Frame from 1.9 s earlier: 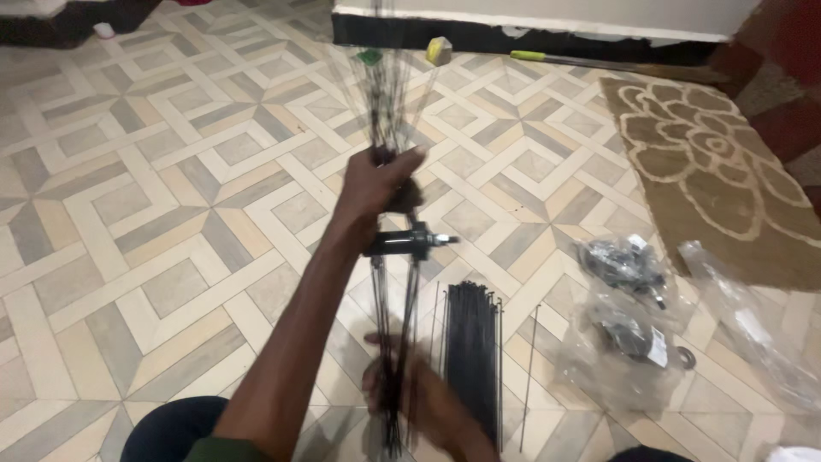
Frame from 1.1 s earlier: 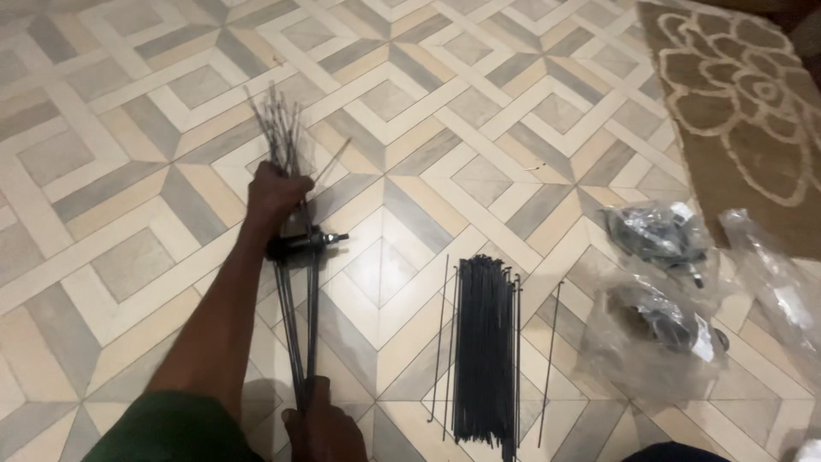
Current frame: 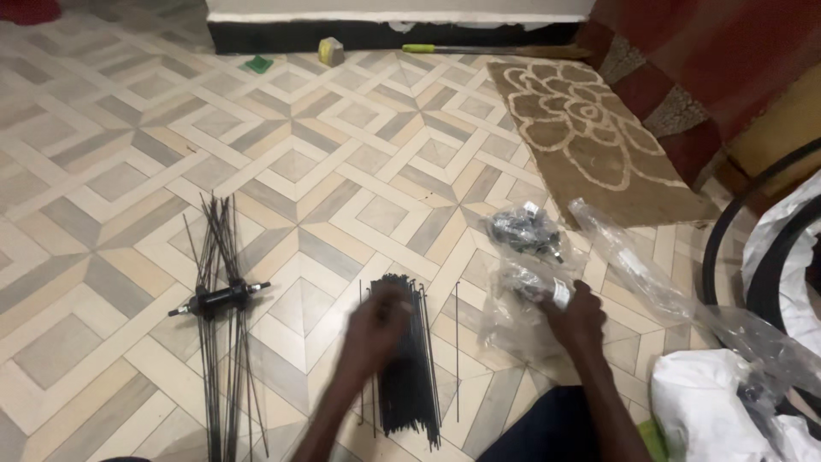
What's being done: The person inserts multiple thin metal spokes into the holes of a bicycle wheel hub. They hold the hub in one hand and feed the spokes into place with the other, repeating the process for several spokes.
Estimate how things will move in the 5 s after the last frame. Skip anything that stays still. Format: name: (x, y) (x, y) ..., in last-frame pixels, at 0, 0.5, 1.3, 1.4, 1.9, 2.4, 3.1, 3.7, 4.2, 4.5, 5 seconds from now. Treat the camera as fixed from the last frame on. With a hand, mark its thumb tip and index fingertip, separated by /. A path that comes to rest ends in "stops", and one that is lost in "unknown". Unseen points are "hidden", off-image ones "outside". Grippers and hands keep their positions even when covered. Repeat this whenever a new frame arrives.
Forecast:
black bicycle hub with silver axle: (527, 285) (527, 301) (548, 316) (543, 318) (499, 253) (463, 276) (497, 335) (519, 334) (513, 339) (491, 347) (345, 348)
clear plastic bag with white label: (526, 312) (519, 323) (549, 324) (554, 316) (564, 331) (649, 258) stops
small clear plastic wrapper: hidden hidden hidden hidden (471, 256) (450, 278) (481, 343) (515, 324) (579, 264) (664, 175) (582, 309)
left hand: (405, 308)/(406, 298) (508, 381)/(504, 374) (536, 301)/(534, 308) (543, 301)/(540, 305) (474, 248)/(474, 239) (428, 250)/(452, 252) (436, 287)/(503, 307) (453, 295)/(531, 303) (475, 310)/(515, 323) (478, 334)/(494, 329) (359, 347)/(348, 337)
right hand: (539, 302)/(577, 282) (513, 313)/(533, 281) (555, 294)/(542, 294) (571, 297)/(553, 294) (617, 346)/(620, 322) (661, 291)/(706, 287) (499, 302)/(492, 297) (558, 270)/(562, 249) (652, 223)/(650, 230) (749, 203)/(746, 205) (484, 326)/(499, 316)

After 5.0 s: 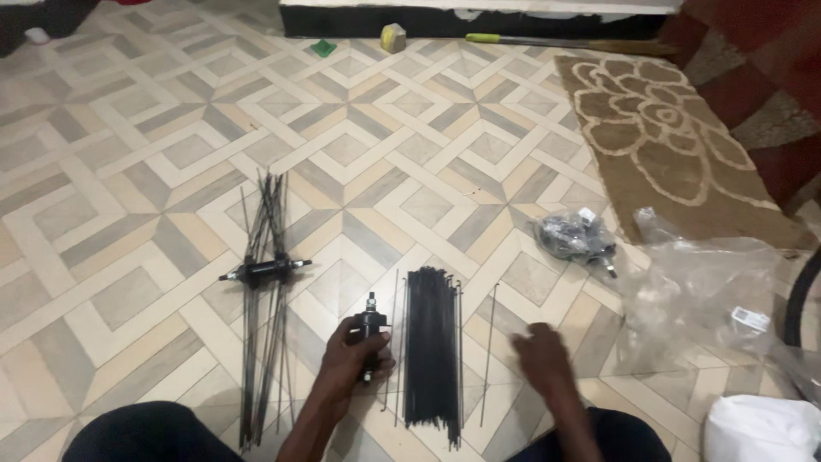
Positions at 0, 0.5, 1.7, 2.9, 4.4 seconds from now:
black bicycle hub with silver axle: (371, 338) (390, 353) (414, 221) (435, 249) (439, 267)
small bunch of black spokes: hidden (455, 350) (700, 226) (621, 196) (639, 174)
left hand: (385, 336)/(376, 325) (402, 346)/(395, 342) (413, 234)/(424, 213) (426, 264)/(443, 255) (428, 271)/(455, 246)
right hand: (516, 334)/(534, 325) (453, 326)/(463, 315) (648, 229)/(661, 198) (565, 206)/(571, 187) (613, 186)/(611, 163)

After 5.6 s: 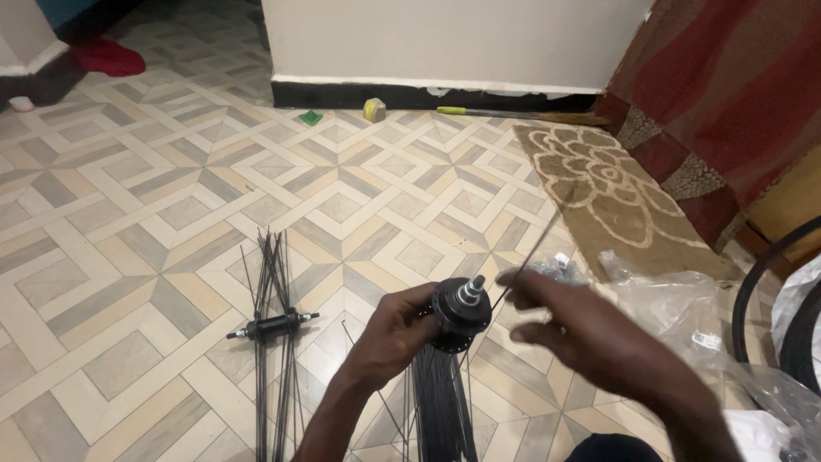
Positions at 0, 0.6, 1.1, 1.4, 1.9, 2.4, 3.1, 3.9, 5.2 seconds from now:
black bicycle hub with silver axle: (459, 311) (444, 297) (435, 282) (436, 282) (440, 279) (445, 285) (443, 283) (447, 284) (460, 294)
small bunch of black spokes: hidden hidden (512, 359) (508, 389) (608, 283) (571, 275) (568, 279) (600, 274) (547, 267)
left hand: (448, 317)/(469, 293) (443, 309)/(445, 281) (434, 297)/(433, 273) (432, 298)/(431, 270) (435, 297)/(430, 273) (442, 303)/(438, 276) (441, 300)/(434, 276) (444, 303)/(438, 276) (455, 313)/(450, 288)
right hand: (516, 334)/(507, 297) (446, 382)/(458, 367) (506, 363)/(505, 359) (492, 392)/(486, 376) (572, 297)/(568, 282) (528, 292)/(527, 281) (528, 291)/(526, 280) (591, 271)/(581, 251) (528, 264)/(518, 257)

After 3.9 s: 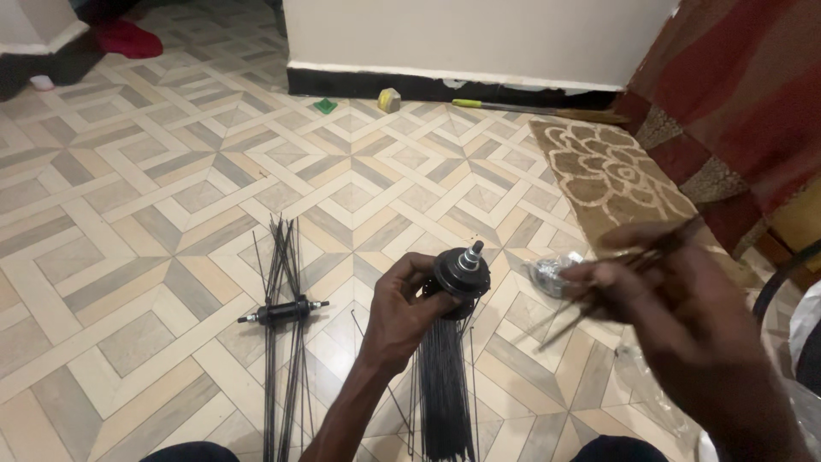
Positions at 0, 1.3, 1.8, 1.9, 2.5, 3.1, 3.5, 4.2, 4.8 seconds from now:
black bicycle hub with silver axle: (460, 278) (474, 290) (460, 274) (459, 274) (463, 276) stops
small bunch of black spokes: (622, 276) (566, 266) (620, 248) (621, 254) (618, 259) (615, 265) (611, 268) (593, 269) (606, 267)
left hand: (457, 297)/(452, 270) (468, 308)/(464, 283) (453, 298)/(444, 270) (452, 296)/(443, 269) (452, 296)/(449, 272) stops
right hand: (614, 272)/(603, 251) (547, 262)/(537, 255) (580, 261)/(578, 247) (579, 261)/(579, 246) (569, 267)/(570, 252) (567, 275)/(566, 265) (562, 277)/(563, 265) (554, 273)/(552, 271) (547, 274)/(548, 269)

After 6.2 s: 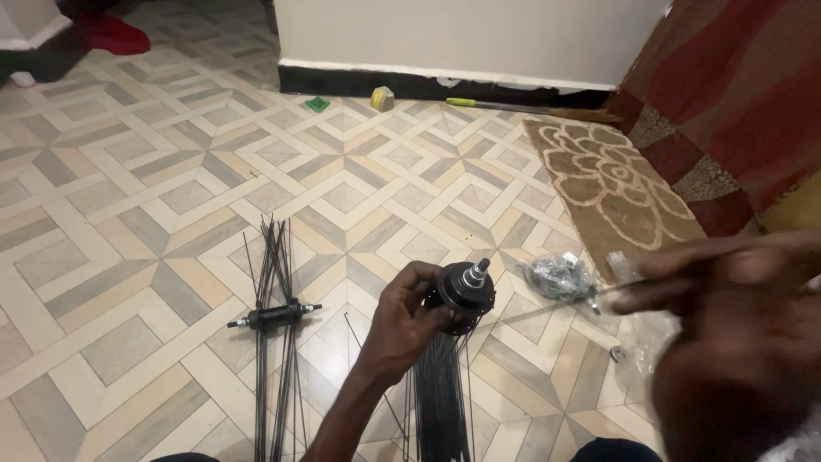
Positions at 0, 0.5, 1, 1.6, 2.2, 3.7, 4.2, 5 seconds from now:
small bunch of black spokes: hidden hidden hidden hidden hidden (521, 369) (639, 280) (632, 294)
left hand: (454, 312)/(453, 281) (449, 310)/(451, 276) (450, 312)/(452, 277) (446, 301)/(449, 271) (441, 299)/(450, 272) (438, 297)/(450, 267) (440, 299)/(452, 269) (446, 305)/(457, 276)
right hand: (727, 265)/(701, 262) (802, 266)/(716, 276) (778, 248)/(712, 256) (479, 372)/(497, 362) (472, 374)/(473, 374) (514, 363)/(510, 365) (601, 283)/(621, 267) (595, 294)/(617, 280)

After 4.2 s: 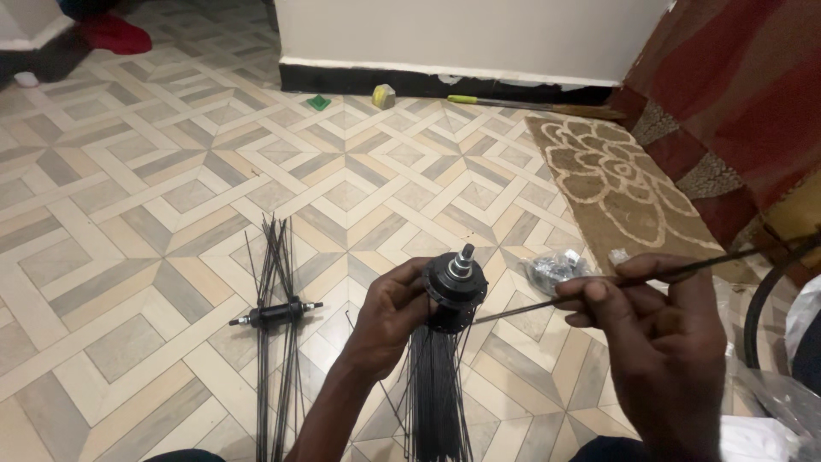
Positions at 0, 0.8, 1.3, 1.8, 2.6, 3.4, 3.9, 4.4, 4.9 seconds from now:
black bicycle hub with silver axle: (454, 289) (461, 295) (462, 296) (465, 299) (474, 305) (453, 266) (435, 257) (434, 272) (439, 273)
small bunch of black spokes: (641, 278) (634, 293) (567, 288) (638, 277) hidden hidden hidden hidden hidden
left hand: (440, 297)/(453, 268) (447, 304)/(458, 274) (448, 304)/(460, 276) (452, 310)/(463, 280) (459, 315)/(475, 284) (431, 276)/(447, 238) (431, 267)/(435, 262) (431, 289)/(441, 258) (425, 295)/(433, 250)
right hand: (603, 282)/(623, 266) (597, 294)/(619, 279) (554, 315)/(556, 302) (582, 277)/(595, 266) (476, 402)/(491, 294) (514, 421)/(494, 420) (530, 399)/(535, 368) (503, 395)/(520, 361) (431, 374)/(444, 363)

